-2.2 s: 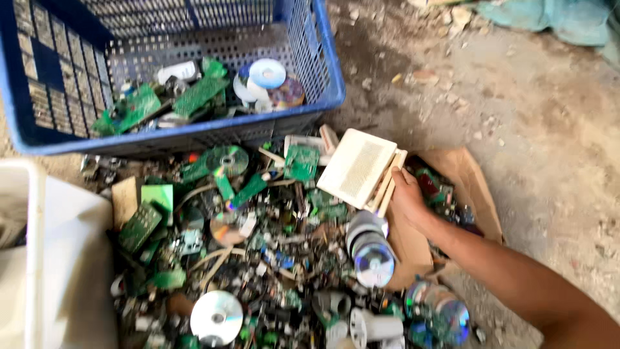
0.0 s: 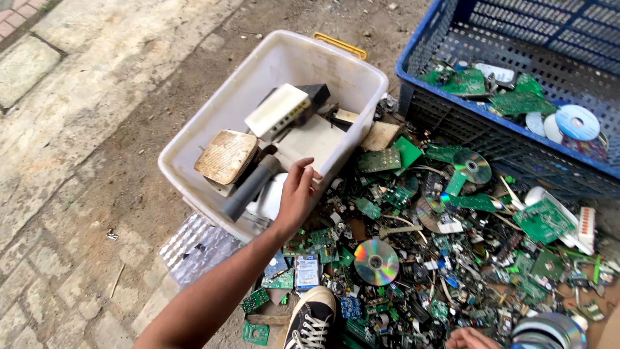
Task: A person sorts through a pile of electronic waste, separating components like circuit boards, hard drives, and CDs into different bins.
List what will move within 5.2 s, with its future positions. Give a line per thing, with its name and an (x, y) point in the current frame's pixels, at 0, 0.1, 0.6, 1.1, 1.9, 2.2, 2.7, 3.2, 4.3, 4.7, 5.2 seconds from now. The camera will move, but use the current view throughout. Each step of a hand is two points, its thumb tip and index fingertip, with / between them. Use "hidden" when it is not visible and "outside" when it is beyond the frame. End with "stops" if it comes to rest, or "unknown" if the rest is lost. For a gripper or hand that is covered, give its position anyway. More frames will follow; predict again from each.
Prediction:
white CD-R disc: (376, 262) (376, 262) (376, 262) (376, 262) (400, 296) (413, 277) (554, 208) outside hidden hidden hidden
left hand: (309, 169)/(314, 161) (330, 191)/(336, 186) (376, 305)/(374, 305) (379, 312)/(378, 313) (393, 287)/(394, 287) (421, 291)/(404, 314) (407, 304)/(395, 319) (379, 302)/(381, 314) (391, 316)/(388, 325) stops

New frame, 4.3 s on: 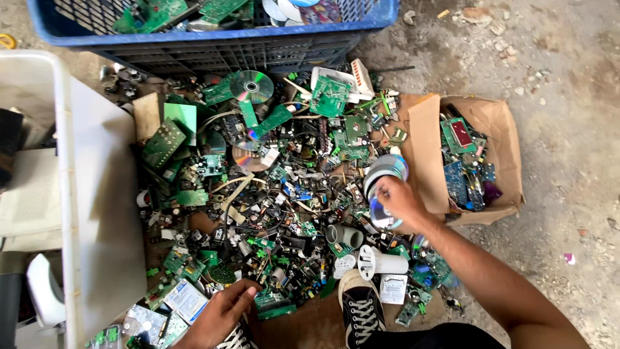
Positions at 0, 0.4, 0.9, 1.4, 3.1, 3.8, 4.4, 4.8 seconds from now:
clear plastic disc: (386, 207) (387, 208) (391, 205) (318, 265) (339, 8) hidden hidden hidden
left hand: (254, 288)/(263, 292) (257, 288)/(266, 293) (258, 287)/(267, 290) (288, 297)/(278, 249) unknown
right hand: (376, 195)/(375, 190) (387, 219)/(385, 192) (386, 196)/(388, 188) (323, 246)/(307, 234) (355, 33)/(347, 46) (306, 118)/(298, 122) (264, 169)/(253, 158) (255, 176)/(257, 176)

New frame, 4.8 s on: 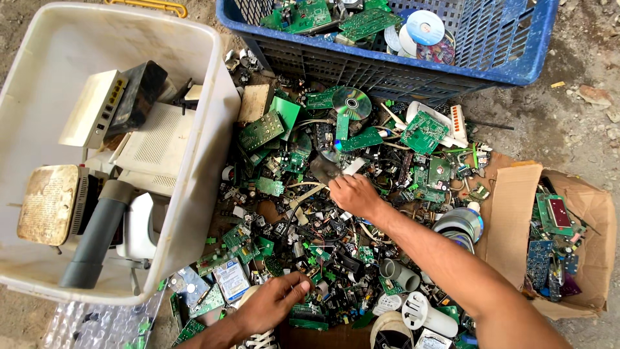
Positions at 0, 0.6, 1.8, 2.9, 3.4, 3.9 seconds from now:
printed movie DVD: (325, 171) (329, 239) (337, 232) (502, 77) (501, 34) (463, 50)
left hand: (308, 285)/(306, 297) (314, 266)/(308, 266) (294, 236)/(309, 248) (288, 243)/(305, 257) unknown
right hand: (332, 186)/(334, 187) (352, 246)/(355, 251) (360, 257)/(359, 264) (483, 113)/(478, 121) (500, 60)/(483, 73) (469, 155)/(454, 161)

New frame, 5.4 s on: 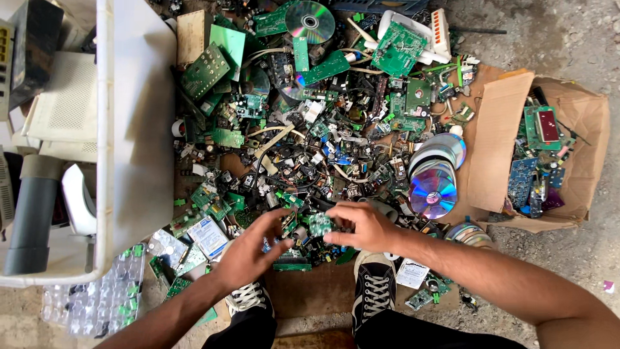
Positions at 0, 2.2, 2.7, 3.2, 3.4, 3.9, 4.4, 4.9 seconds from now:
hard drive with blue-white label and green board: (207, 237) (207, 237) (207, 237) (207, 237) (207, 237) (207, 237) (203, 229) (244, 252)
right hand: (328, 238)/(326, 219) (508, 125)/(501, 124) (391, 181)/(385, 178) (356, 199)/(351, 195) (350, 203)/(346, 198) (335, 210)/(331, 205) (337, 212)/(332, 208) (289, 243)/(276, 229)

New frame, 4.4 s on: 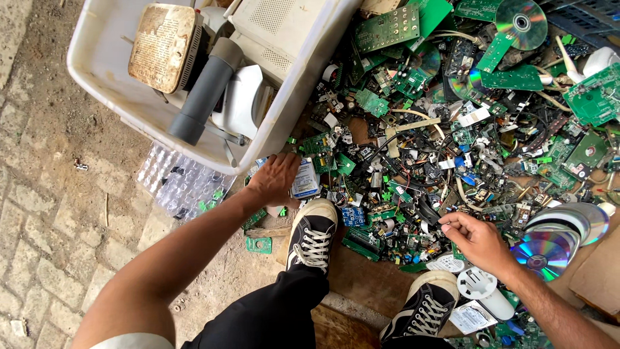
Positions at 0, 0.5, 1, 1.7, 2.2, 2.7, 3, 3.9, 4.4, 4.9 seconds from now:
hard drive with blue-white label and green board: (304, 178) (360, 224) (381, 244) (522, 61) outside hidden hidden hidden hidden hidden
silver hard drive with white label: (263, 174) (263, 174) (263, 174) (263, 174) (263, 174) (263, 174) (263, 174) (263, 174) (261, 171) (316, 196)
left hand: (301, 210)/(300, 157) (342, 210)/(369, 235) (361, 221)/(388, 261) (382, 217)/(393, 225) unknown
right hand: (446, 230)/(440, 223) (412, 239)/(396, 219) (404, 261)/(407, 268) (539, 103)/(519, 117) outside (476, 169)/(476, 170) (424, 246)/(413, 242) (421, 253)/(410, 250) (422, 252)/(411, 249) (409, 250)/(399, 246)

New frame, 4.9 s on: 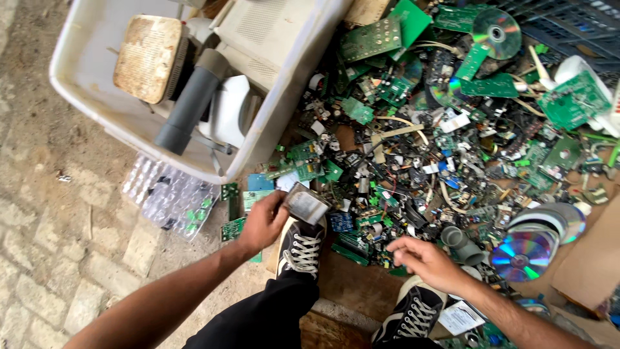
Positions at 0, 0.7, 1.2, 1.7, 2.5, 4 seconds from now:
silver hard drive with white label: (306, 205) (375, 221) outside outside stops
silver CD with pale label: (291, 181) (291, 181) (291, 181) (291, 181) (291, 181) (369, 257)
left hand: (286, 205)/(291, 207) (349, 206)/(356, 198) unknown
right hand: (398, 255)/(388, 252) (403, 239)/(392, 237) (574, 19)/(544, 36) outside (433, 254)/(421, 250) (408, 260)/(396, 240)

